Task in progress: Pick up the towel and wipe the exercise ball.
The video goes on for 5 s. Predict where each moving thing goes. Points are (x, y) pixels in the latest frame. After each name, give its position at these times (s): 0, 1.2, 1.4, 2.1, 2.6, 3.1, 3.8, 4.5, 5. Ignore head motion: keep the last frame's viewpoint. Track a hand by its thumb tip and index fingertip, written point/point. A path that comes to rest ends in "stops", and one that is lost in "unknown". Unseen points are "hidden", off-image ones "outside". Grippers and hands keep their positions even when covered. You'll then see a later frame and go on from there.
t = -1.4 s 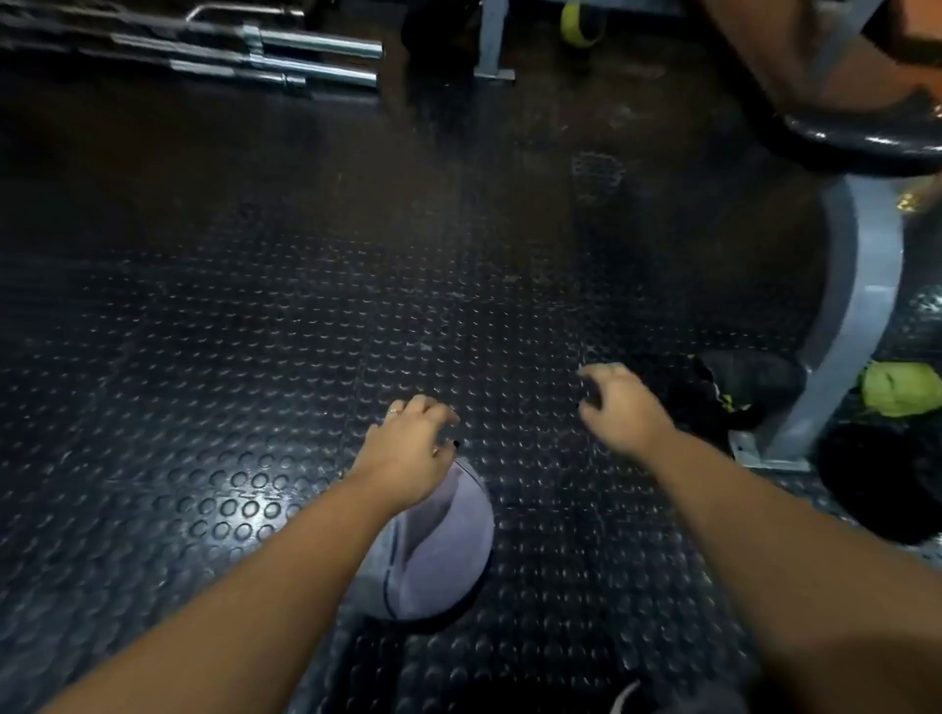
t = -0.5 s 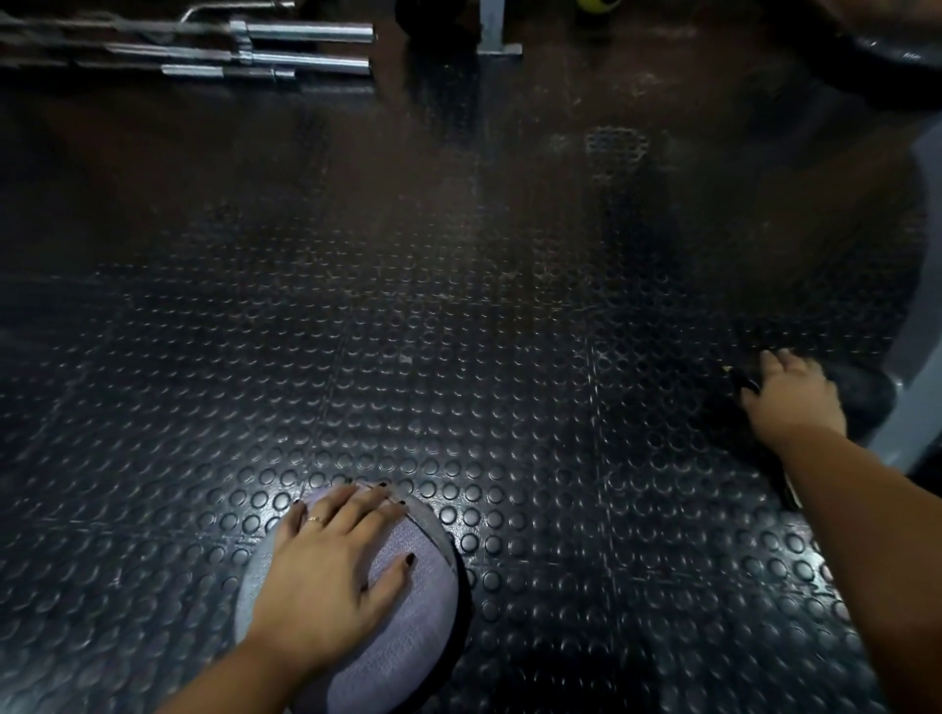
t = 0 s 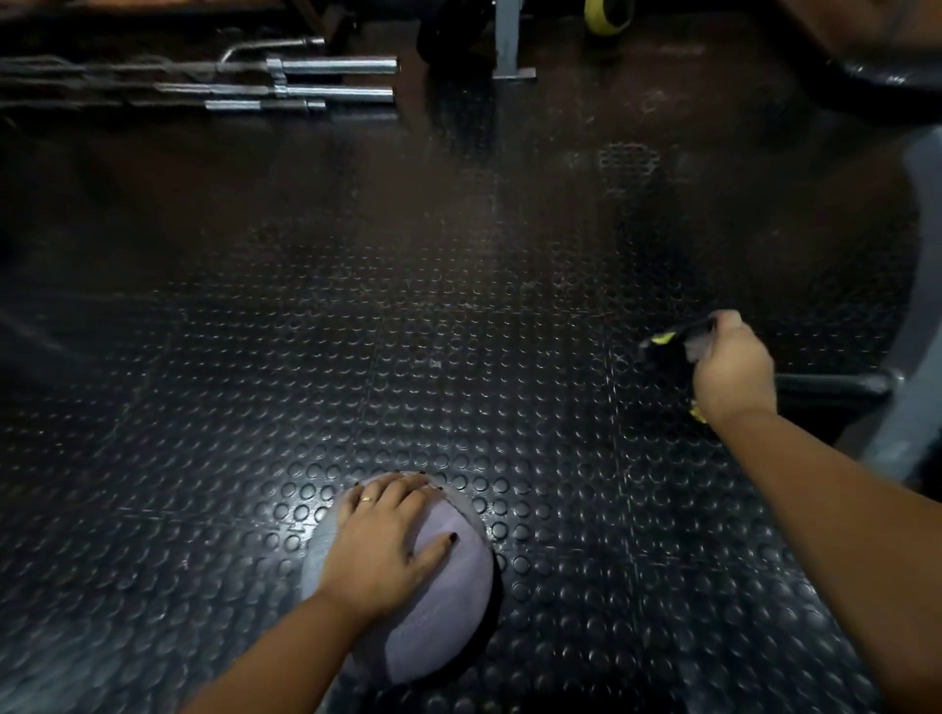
purple and gray exercise ball: (399, 577) hidden hidden (355, 626) (337, 690) outside outside outside outside
gray, black and yellow towel: (690, 361) outside outside (442, 642) (443, 681) outside outside outside outside
left hand: (452, 532)/(441, 493) (219, 604)/(238, 618) (275, 595)/(311, 598) (411, 618)/(398, 517) (397, 677)/(303, 573) outside/(274, 641) outside/(302, 616) outside/(298, 619) outside/(301, 614)
right hand: (724, 343)/(719, 324) (279, 645)/(293, 643) (282, 644)/(285, 621) (461, 488)/(492, 464) (428, 546)/(477, 489) (399, 655)/(345, 607) outside/(334, 706) outside/(348, 681) outside/(328, 711)

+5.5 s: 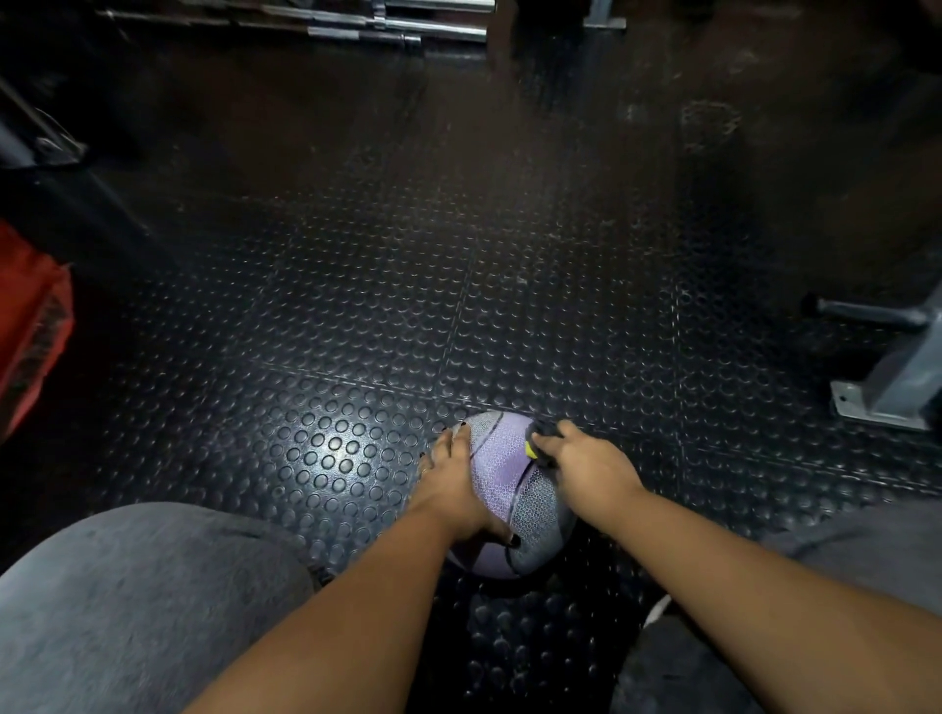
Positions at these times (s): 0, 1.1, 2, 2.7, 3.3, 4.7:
gray, black and yellow towel: (546, 450) (510, 471) (541, 445) (524, 452) (520, 499) (506, 440)
left hand: (518, 535)/(458, 419) (516, 539)/(470, 419) (522, 557)/(492, 425) (519, 552)/(490, 421) (511, 531)/(480, 413) (514, 549)/(474, 421)
right hand: (567, 469)/(530, 429) (534, 480)/(494, 449) (565, 462)/(527, 427) (547, 472)/(512, 434) (545, 505)/(502, 461) (526, 452)/(495, 430)

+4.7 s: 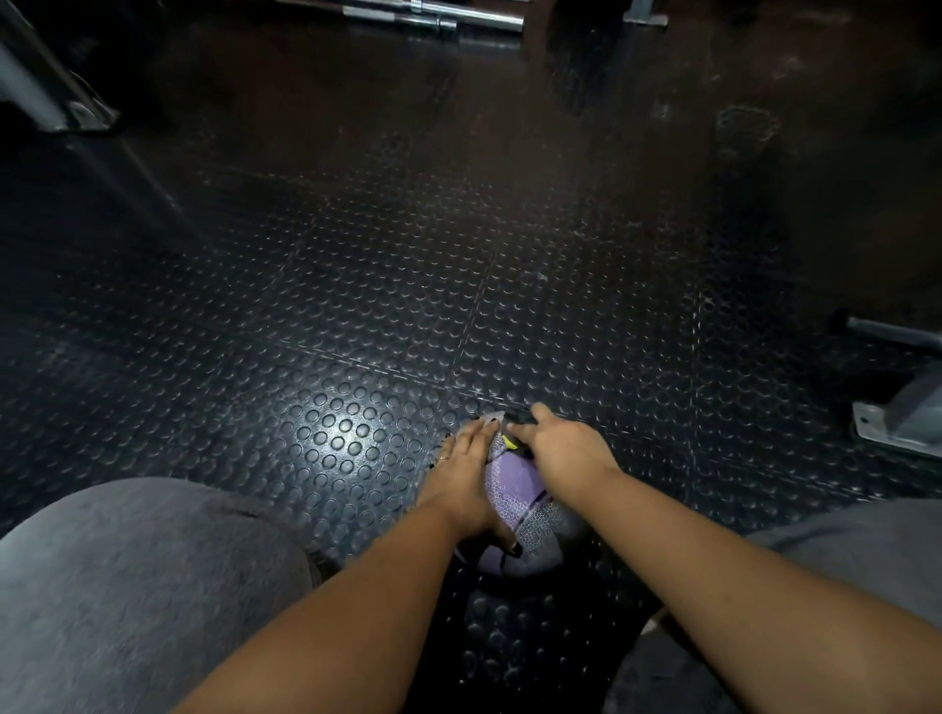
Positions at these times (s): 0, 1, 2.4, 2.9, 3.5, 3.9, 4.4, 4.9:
gray, black and yellow towel: (520, 434) (528, 438) (542, 438) (509, 457) (525, 450) (520, 451) (553, 434) (527, 450)
left hand: (520, 544)/(488, 413) (501, 554)/(473, 416) (503, 557)/(467, 422) (507, 547)/(449, 424) (518, 536)/(451, 425) (520, 525)/(446, 423) (532, 527)/(451, 424) (525, 523)/(443, 426)
right hand: (539, 448)/(509, 424) (551, 453)/(515, 420) (576, 452)/(538, 415) (535, 472)/(497, 431) (552, 473)/(525, 424) (554, 471)/(516, 420) (586, 461)/(553, 413) (558, 465)/(528, 415)

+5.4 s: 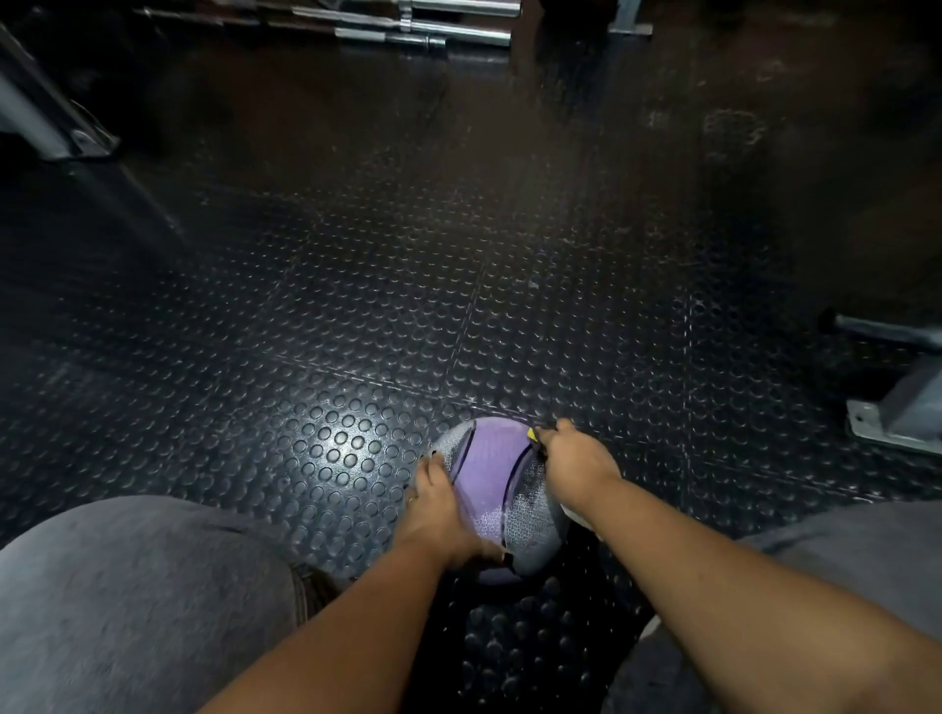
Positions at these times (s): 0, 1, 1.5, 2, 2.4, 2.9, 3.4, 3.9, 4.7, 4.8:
purple and gray exercise ball: (493, 499) (483, 520) stops
gray, black and yellow towel: (548, 455) (573, 537) (526, 477) (525, 478) (507, 478) (541, 492) (529, 472) (495, 477) (508, 464) (495, 477)
left hand: (514, 555)/(432, 450) (519, 547)/(444, 480) (519, 541)/(440, 470) (519, 553)/(435, 477) (509, 560)/(435, 476) (516, 556)/(441, 477) (517, 566)/(440, 475) (515, 561)/(449, 482) stops
right hand: (567, 469)/(538, 430) (567, 489)/(551, 471) (559, 497)/(532, 443) (551, 488)/(530, 459) (540, 501)/(511, 452) (555, 486)/(533, 459) (554, 479)/(523, 446) (508, 486)/(494, 458) (533, 478)/(509, 451) (514, 491)/(497, 460)

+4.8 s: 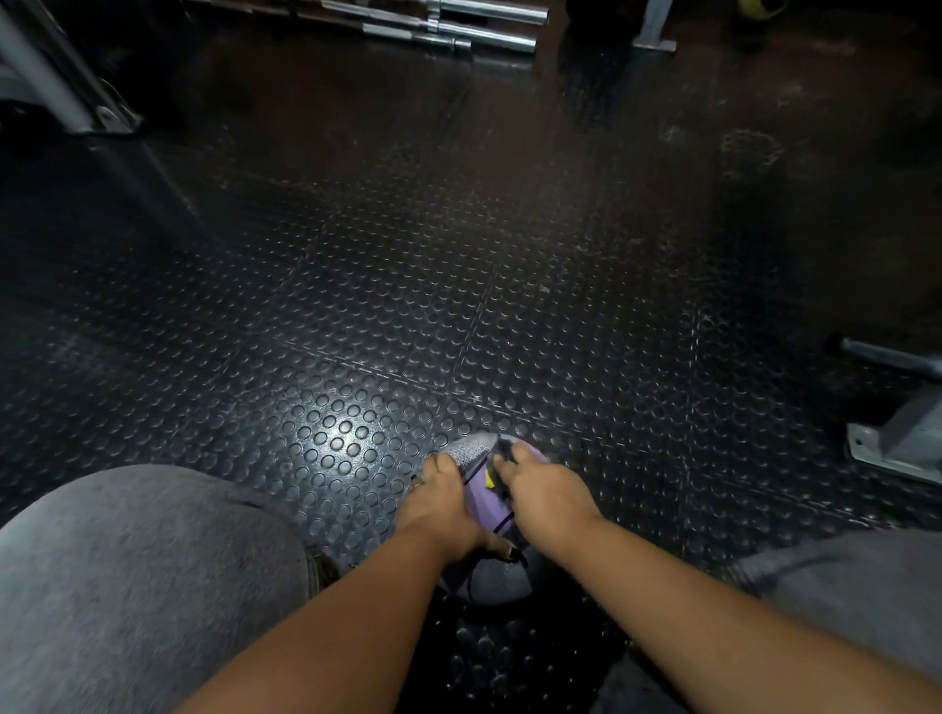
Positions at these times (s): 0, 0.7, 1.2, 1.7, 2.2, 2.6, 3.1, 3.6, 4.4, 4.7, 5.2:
gray, black and yellow towel: (500, 473) (520, 460) (509, 463) (520, 470) (517, 461) (512, 461) (522, 456) (502, 471) (508, 458) (527, 455) (579, 536)
left hand: (516, 554)/(455, 475) (510, 570)/(459, 477) (503, 575)/(459, 478) (513, 575)/(473, 482) (510, 582)/(470, 482) (511, 573)/(469, 480) (511, 581)/(474, 485) (511, 571)/(471, 482) (490, 578)/(451, 481) (496, 577)/(455, 479) (507, 546)/(454, 471)
right hand: (519, 487)/(503, 456) (544, 481)/(514, 447) (538, 478)/(506, 446) (548, 489)/(520, 454) (548, 481)/(513, 442) (536, 482)/(510, 453) (547, 473)/(517, 440) (519, 488)/(499, 458) (535, 476)/(495, 442) (553, 481)/(519, 442) (568, 480)/(550, 461)

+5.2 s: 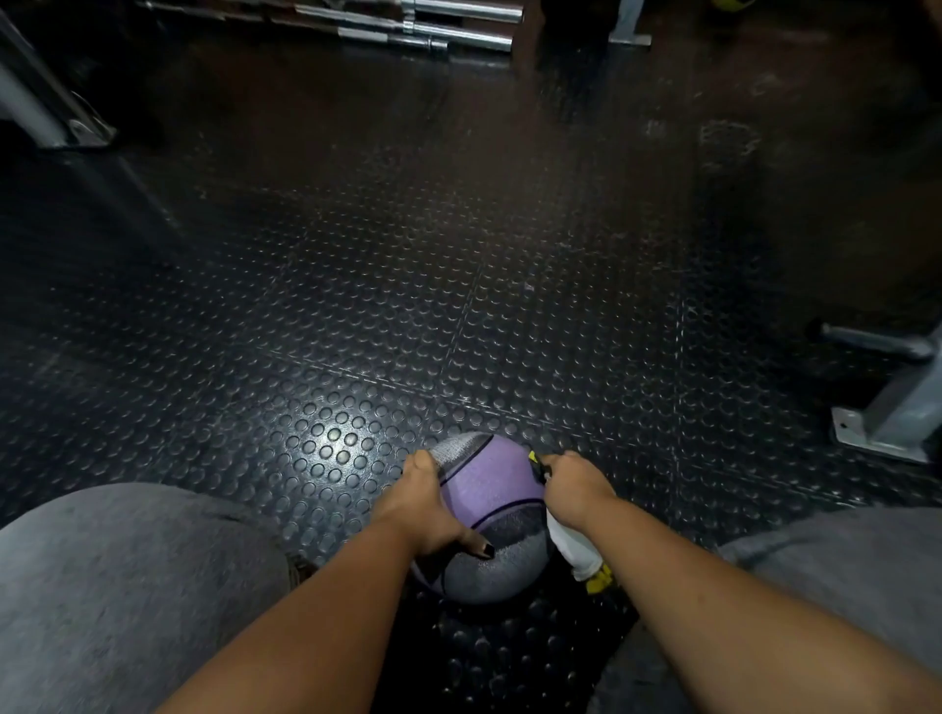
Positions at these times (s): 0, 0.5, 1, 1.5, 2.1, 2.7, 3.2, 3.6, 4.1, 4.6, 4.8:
purple and gray exercise ball: (475, 517) (467, 511) (456, 519) (441, 518) (446, 518) (450, 522) (447, 524) (451, 536) stops
gray, black and yellow towel: (570, 533) (556, 537) (544, 548) (502, 498) (529, 563) (517, 503) (489, 481) (536, 555) (479, 488) (530, 550) (487, 486)
left hand: (496, 547)/(441, 474) (477, 537)/(419, 474) (488, 552)/(400, 475) (466, 543)/(383, 475) (464, 551)/(384, 479) (473, 563)/(393, 472) (468, 570)/(395, 478) (452, 599)/(391, 487) (452, 592)/(390, 487) (454, 597)/(398, 491) (461, 591)/(402, 488)
right hand: (557, 478)/(539, 459) (549, 487)/(529, 465) (523, 498)/(509, 469) (508, 490)/(489, 450) (526, 505)/(515, 488) (519, 490)/(507, 467) (506, 495)/(486, 457) (527, 506)/(516, 492) (495, 507)/(472, 467) (521, 500)/(505, 481) (498, 497)/(479, 466)

